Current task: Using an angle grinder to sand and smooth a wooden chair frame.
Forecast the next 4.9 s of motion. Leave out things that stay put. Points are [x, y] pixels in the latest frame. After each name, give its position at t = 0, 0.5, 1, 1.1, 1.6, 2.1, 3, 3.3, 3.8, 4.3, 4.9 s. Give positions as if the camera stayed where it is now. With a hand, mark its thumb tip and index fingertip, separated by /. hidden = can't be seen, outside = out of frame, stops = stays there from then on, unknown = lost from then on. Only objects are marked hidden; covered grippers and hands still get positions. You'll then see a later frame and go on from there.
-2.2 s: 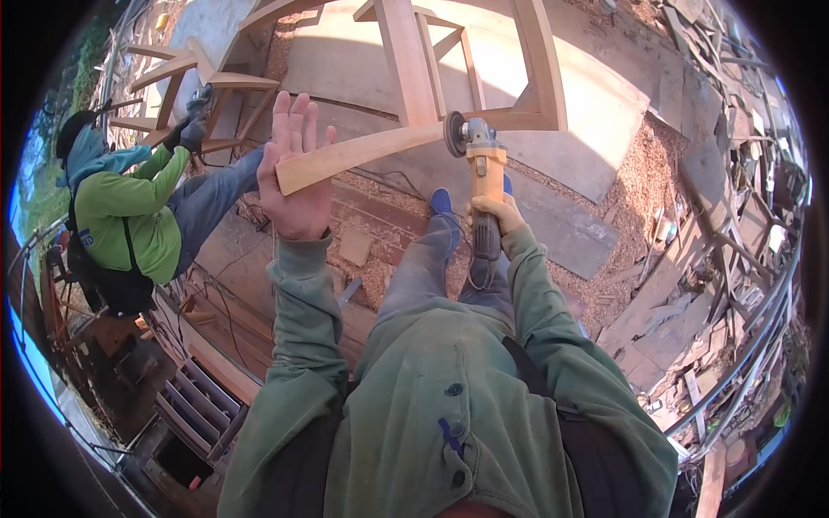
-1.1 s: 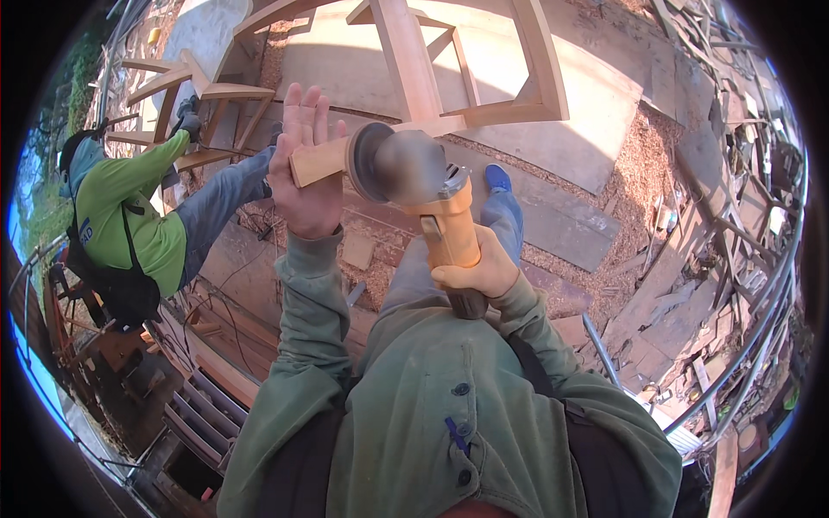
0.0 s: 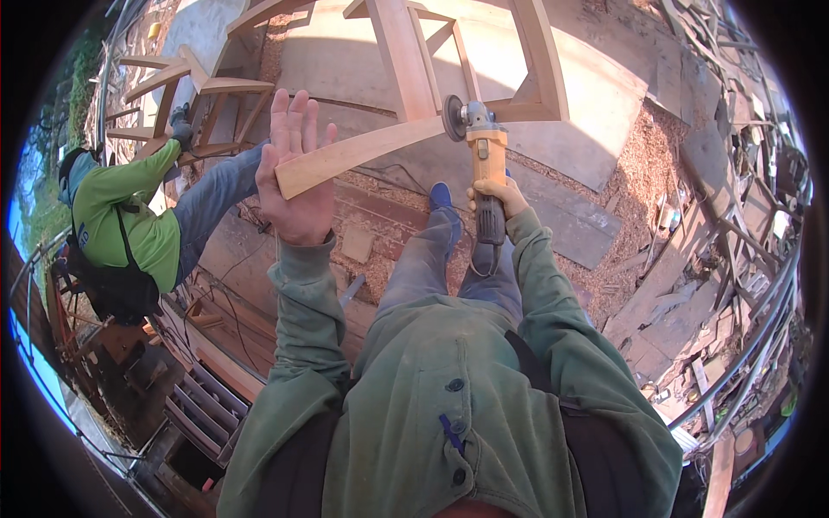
yellow angle grinder: [487, 162] [469, 187] [430, 224] [450, 207] [491, 163] [536, 183] [536, 144] [536, 147] [642, 164] outside outside
wooden chair frame: [413, 80] [406, 77] [420, 75] [421, 73] [425, 74] [411, 82] [364, 85] [368, 82] [377, 44] [375, 21] [405, 6]
left hand: [263, 147]/[283, 96] [270, 141]/[289, 92] [280, 127]/[302, 80] [274, 132]/[294, 84] [274, 142]/[295, 91] [310, 135]/[377, 118] [359, 121]/[428, 138] [366, 122]/[427, 137] [409, 165]/[427, 139] [401, 198]/[416, 176] [455, 202]/[464, 157]
right hand: [479, 182]/[475, 184] [460, 222]/[457, 216] [424, 283]/[424, 250] [440, 261]/[438, 236] [482, 189]/[478, 189] [526, 226]/[534, 210] [551, 180]/[565, 160] [556, 185]/[570, 164] [628, 205]/[641, 189] [525, 4]/[522, 7] outside

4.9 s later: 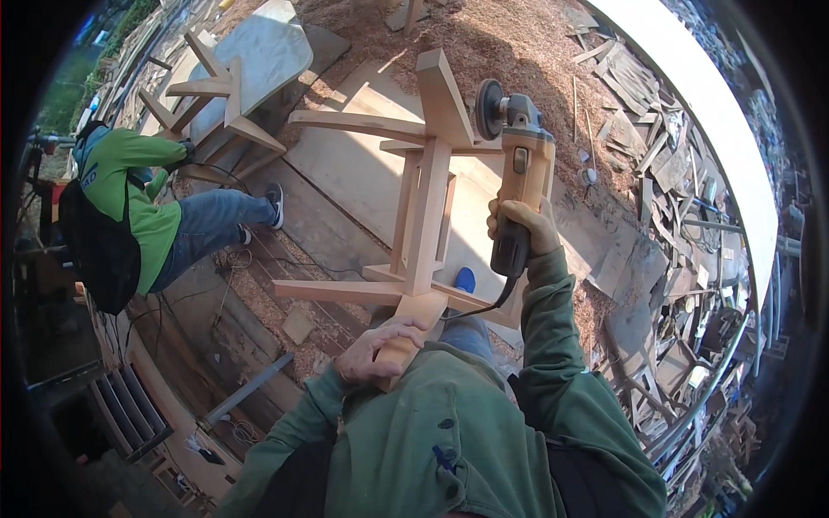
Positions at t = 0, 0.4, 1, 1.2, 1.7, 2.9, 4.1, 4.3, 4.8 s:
yellow angle grinder: [522, 175] [515, 171] [510, 161] [525, 169] [524, 170] [481, 164] [481, 186] [483, 186] [469, 172]
wooden chair frame: [427, 214] [444, 217] [434, 218] [428, 219] [432, 216] [430, 234] [433, 215] [435, 216] [422, 270]
left hand: [405, 376]/[419, 344] [422, 353]/[424, 315] [440, 323]/[412, 281] [437, 310]/[408, 263] [429, 137]/[408, 100] [407, 120]/[419, 106] [404, 120]/[403, 102] [412, 121]/[412, 105] [407, 124]/[414, 104]
right hand: [507, 201]/[500, 196] [504, 201]/[493, 192] [502, 198]/[489, 190] [516, 197]/[501, 191] [517, 200]/[501, 190] [472, 201]/[467, 193] [473, 200]/[464, 204] [474, 200]/[465, 204] [456, 205]/[450, 201]

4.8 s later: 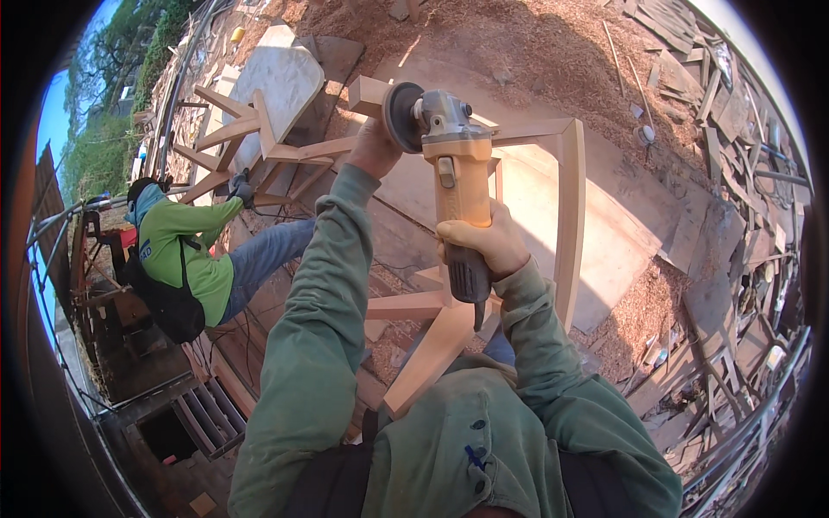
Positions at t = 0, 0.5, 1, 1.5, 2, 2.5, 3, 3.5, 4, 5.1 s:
yellow angle grinder: [459, 184] [471, 171] [509, 167] [509, 171] [437, 176] [470, 177] [504, 176] [479, 177] [526, 171] [563, 259]
wooden chair frame: [451, 278] [453, 248] [456, 218] [457, 218] [462, 244] [448, 248] [455, 221] [452, 227] [454, 217] [467, 243]
left hand: [408, 130]/[409, 108] [406, 131]/[404, 114] [407, 127]/[403, 109] [408, 126]/[403, 107] [406, 138]/[408, 123] [402, 127]/[400, 106] [400, 128]/[395, 110] [413, 130]/[410, 111] [426, 109]/[421, 96] [498, 123]/[468, 81]
right hand: [445, 227]/[446, 218] [461, 203]/[458, 199] [501, 178]/[494, 187] [503, 185]/[495, 192] [422, 227]/[420, 215] [456, 210]/[456, 207] [495, 190]/[487, 197] [469, 203]/[465, 208] [510, 212]/[499, 197] [548, 284]/[547, 274]

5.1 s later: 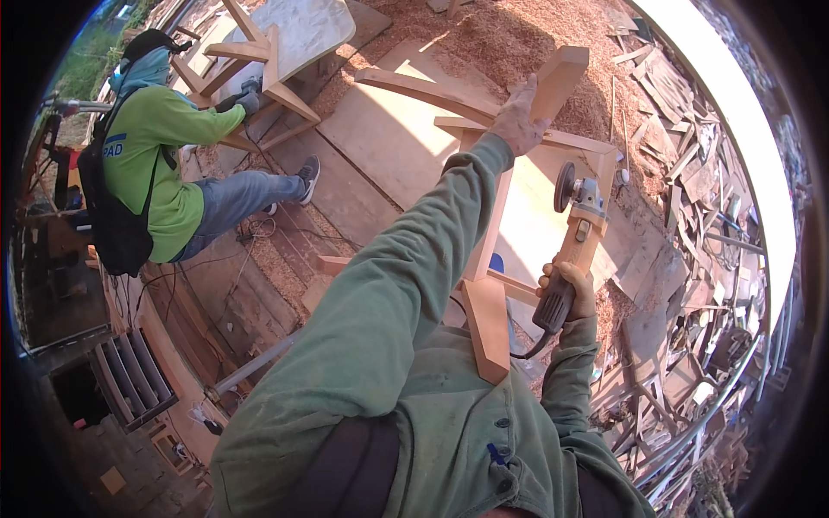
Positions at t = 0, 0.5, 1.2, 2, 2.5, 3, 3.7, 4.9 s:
yellow angle grinder: [579, 243] [557, 247] [550, 222] [503, 180] [422, 118] [418, 115] [456, 138] [460, 131]
wooden chair frame: [492, 214] [500, 198] [500, 198] [490, 229] [499, 185] [506, 176] [494, 213] [498, 206]
left hand: [546, 120]/[531, 78] [432, 76]/[404, 46] [398, 190]/[383, 164] [359, 294]/[362, 274] [350, 286]/[360, 269] stops
right hand: [566, 262]/[558, 256] [547, 274]/[540, 270] [540, 255]/[537, 258] [494, 209]/[497, 207] [414, 149]/[422, 138] [413, 145]/[421, 131] [448, 165]/[455, 154] [449, 159]/[457, 151]

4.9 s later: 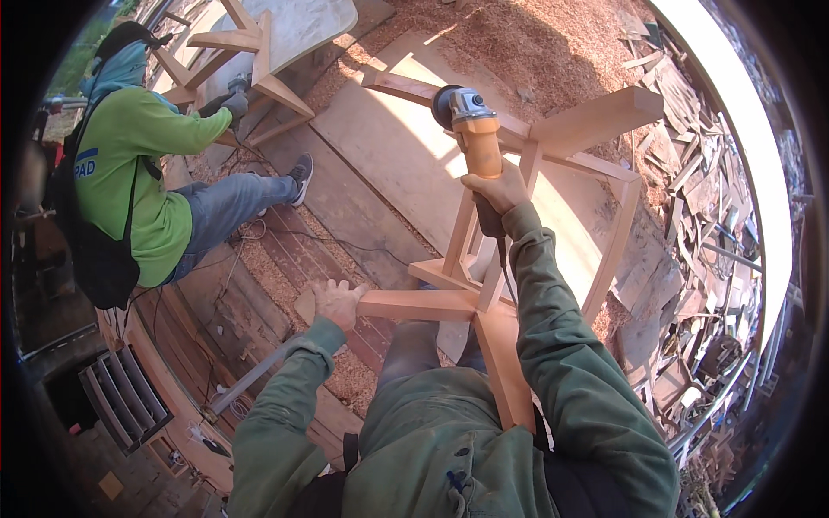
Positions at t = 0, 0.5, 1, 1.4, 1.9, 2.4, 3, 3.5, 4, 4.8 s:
yellow angle grinder: [478, 146] [431, 123] [442, 123] [488, 143] [512, 159] [413, 129] [510, 157] [506, 167] [569, 219] [638, 421]
wooden chair frame: [512, 227] [517, 202] [518, 200] [500, 248] [500, 251] [517, 204] [505, 232] [494, 256] [507, 250] [528, 282]
right hand: [466, 178]/[473, 167] [421, 156]/[431, 144] [429, 155]/[437, 146] [471, 167]/[478, 165] [490, 177]/[495, 176] [410, 165]/[423, 150] [488, 179]/[497, 177] [485, 189]/[491, 187] [552, 261]/[561, 235] [599, 440]/[609, 424]

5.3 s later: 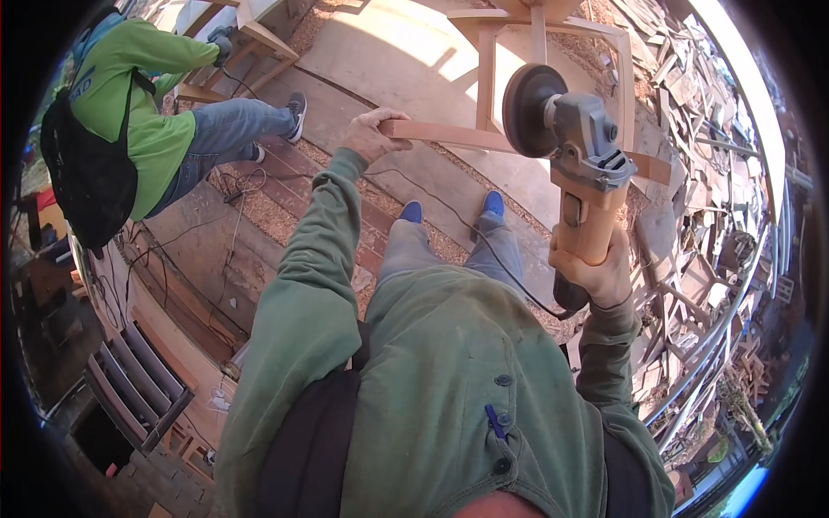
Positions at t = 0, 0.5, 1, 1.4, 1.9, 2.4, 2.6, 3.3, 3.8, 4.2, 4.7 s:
yellow angle grinder: [588, 201] [447, 180] [439, 181] [439, 175] [438, 177] [439, 181] [450, 185] [489, 193] [503, 183] [451, 185] [447, 191]
wooden chair frame: [518, 71] [527, 92] [526, 94] [528, 96] [525, 92] [524, 92] [523, 94] [522, 104] [523, 102] stops
left hand: [408, 145]/[407, 120] [394, 143]/[392, 120] [391, 143]/[391, 120] [395, 144]/[394, 120] [391, 146]/[390, 122] [390, 146]/[389, 122] [389, 146]/[390, 121] [372, 149]/[372, 125] [374, 146]/[374, 123] [385, 147]/[385, 122] [388, 145]/[389, 120]
right hand: [558, 259]/[565, 224] [437, 222]/[445, 195] [432, 219]/[438, 193] [430, 216]/[439, 191] [429, 216]/[440, 193] [427, 218]/[439, 197] [437, 219]/[449, 197] [469, 220]/[479, 205] [481, 209]/[488, 202] [435, 218]/[447, 199] [432, 223]/[445, 202]

